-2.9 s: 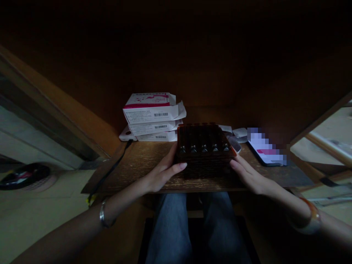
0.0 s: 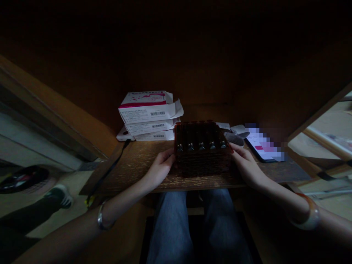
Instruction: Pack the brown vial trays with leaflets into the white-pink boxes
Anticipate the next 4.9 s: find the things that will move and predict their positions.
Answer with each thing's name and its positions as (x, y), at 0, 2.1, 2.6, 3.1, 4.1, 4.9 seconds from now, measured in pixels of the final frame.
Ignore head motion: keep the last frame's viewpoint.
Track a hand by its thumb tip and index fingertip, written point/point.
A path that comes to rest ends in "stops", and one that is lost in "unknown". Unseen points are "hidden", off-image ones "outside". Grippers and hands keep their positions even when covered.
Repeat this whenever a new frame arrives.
left hand: (182, 154)/(178, 160) (182, 155)/(181, 163) (182, 152)/(185, 162) (179, 155)/(183, 161) (183, 163)/(189, 131) (191, 161)/(194, 137)

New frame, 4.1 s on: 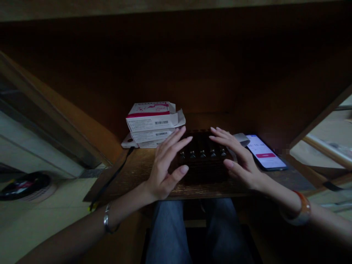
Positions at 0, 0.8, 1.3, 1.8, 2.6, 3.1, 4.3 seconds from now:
bunch of brown vial trays: (202, 147) (202, 147) (202, 147) (203, 148) (203, 133) (199, 137) (208, 118)
left hand: (186, 170)/(192, 139) (194, 168)/(196, 145) (195, 168)/(196, 145) (199, 171)/(195, 145) (200, 152)/(192, 124) (197, 153)/(193, 132) unknown
right hand: (221, 163)/(211, 138) (215, 167)/(211, 142) (213, 171)/(211, 142) (213, 172)/(210, 140) (213, 153)/(209, 119) (210, 143)/(209, 127) (214, 128)/(218, 102)

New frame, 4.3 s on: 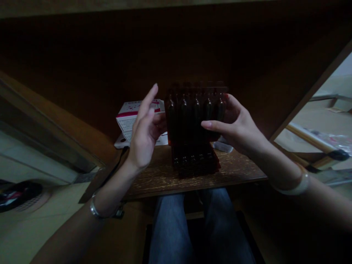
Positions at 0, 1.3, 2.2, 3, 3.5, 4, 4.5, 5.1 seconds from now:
bunch of brown vial trays: (196, 114) (192, 123) (194, 122) (200, 123) (193, 124) (202, 114) (190, 135) (179, 118)
right hand: (201, 123)/(204, 98) (197, 143)/(194, 120) (197, 142)/(196, 115) (232, 125)/(206, 120) (207, 135)/(201, 126) (203, 134)/(204, 110) (201, 142)/(189, 133) (206, 122)/(203, 91)

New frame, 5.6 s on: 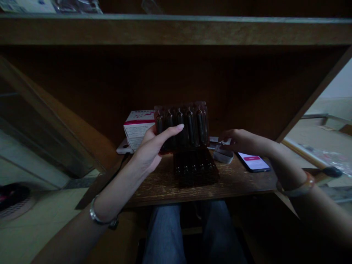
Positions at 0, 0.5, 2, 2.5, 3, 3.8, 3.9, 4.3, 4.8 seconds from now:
bunch of brown vial trays: (182, 127) (182, 128) (189, 135) (200, 130) (210, 123) (213, 126) (211, 127) (208, 134) (210, 136)
white-pink box: (140, 123) (140, 123) (140, 123) (140, 123) (146, 127) (155, 133) (156, 134) (162, 139) (168, 143)
folded white leaflet: (223, 155) (222, 151) (204, 134) (222, 119) (231, 111) hidden hidden hidden (225, 130)
left hand: (185, 126)/(180, 121) (182, 124)/(180, 120) (192, 131)/(188, 127) (185, 119)/(184, 113) unknown
right hand: (220, 148)/(219, 147) (220, 149)/(221, 151) (197, 147)/(198, 129) (203, 135)/(197, 129) (214, 117)/(209, 118) (205, 136)/(216, 122) (204, 137)/(213, 123) (197, 143)/(208, 124) (197, 144)/(200, 128)

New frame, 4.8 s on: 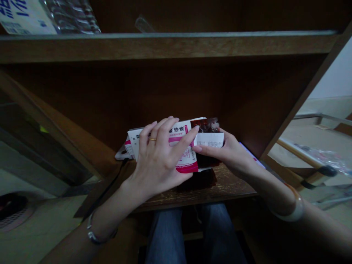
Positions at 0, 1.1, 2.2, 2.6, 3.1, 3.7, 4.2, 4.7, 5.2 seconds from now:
bunch of brown vial trays: (205, 141) (206, 135) (195, 127) hidden hidden hidden hidden hidden hidden
white-pink box: (164, 150) (165, 149) (160, 144) (163, 148) (160, 146) (165, 149) (172, 153) stops
folded white leaflet: (210, 141) (210, 148) (199, 144) hidden hidden hidden hidden hidden hidden
left hand: (190, 161)/(195, 130) (191, 163)/(199, 146) (186, 158)/(194, 133) (190, 162)/(198, 137) (188, 160)/(191, 125) (190, 164)/(193, 143) (199, 172)/(200, 156) (196, 169)/(198, 154) (196, 170)/(200, 152)
right hand: (192, 149)/(196, 134) (191, 157)/(199, 128) (200, 146)/(199, 130) (195, 152)/(195, 148) (198, 156)/(203, 121) (196, 167)/(187, 135) (200, 181)/(187, 151) (203, 176)/(192, 155) (202, 173)/(189, 151)

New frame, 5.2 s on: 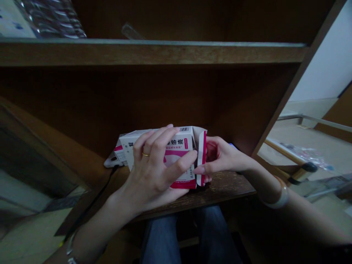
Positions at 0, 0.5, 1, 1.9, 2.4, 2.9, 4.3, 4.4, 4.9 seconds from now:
white-pink box: (163, 159) (160, 156) (160, 155) (187, 120) (181, 134) stops
left hand: (188, 175)/(191, 158) (188, 171)/(192, 143) (184, 166)/(188, 142) (183, 129)/(186, 109) (181, 137)/(184, 127) (182, 127)/(183, 115) (183, 193)/(182, 164) (183, 191)/(182, 164) (184, 195)/(177, 155)
right hand: (194, 178)/(181, 156) (187, 177)/(186, 133) (181, 171)/(185, 154) (196, 114)/(193, 113) unknown

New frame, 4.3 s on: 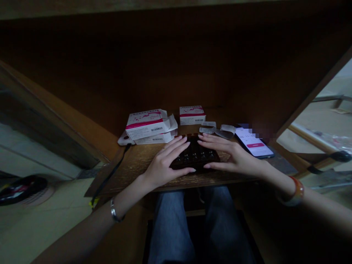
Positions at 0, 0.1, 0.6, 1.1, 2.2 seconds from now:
bunch of brown vial trays: (194, 150) (194, 150) (194, 149) (197, 148) (196, 140)
left hand: (192, 171)/(191, 143) (191, 169)/(192, 143) (192, 173)/(186, 134) (193, 168)/(188, 135) (191, 144)/(184, 125)
right hand: (207, 170)/(196, 142) (207, 169)/(196, 142) (208, 172)/(196, 143) (209, 142)/(204, 139) (208, 147)/(214, 123)

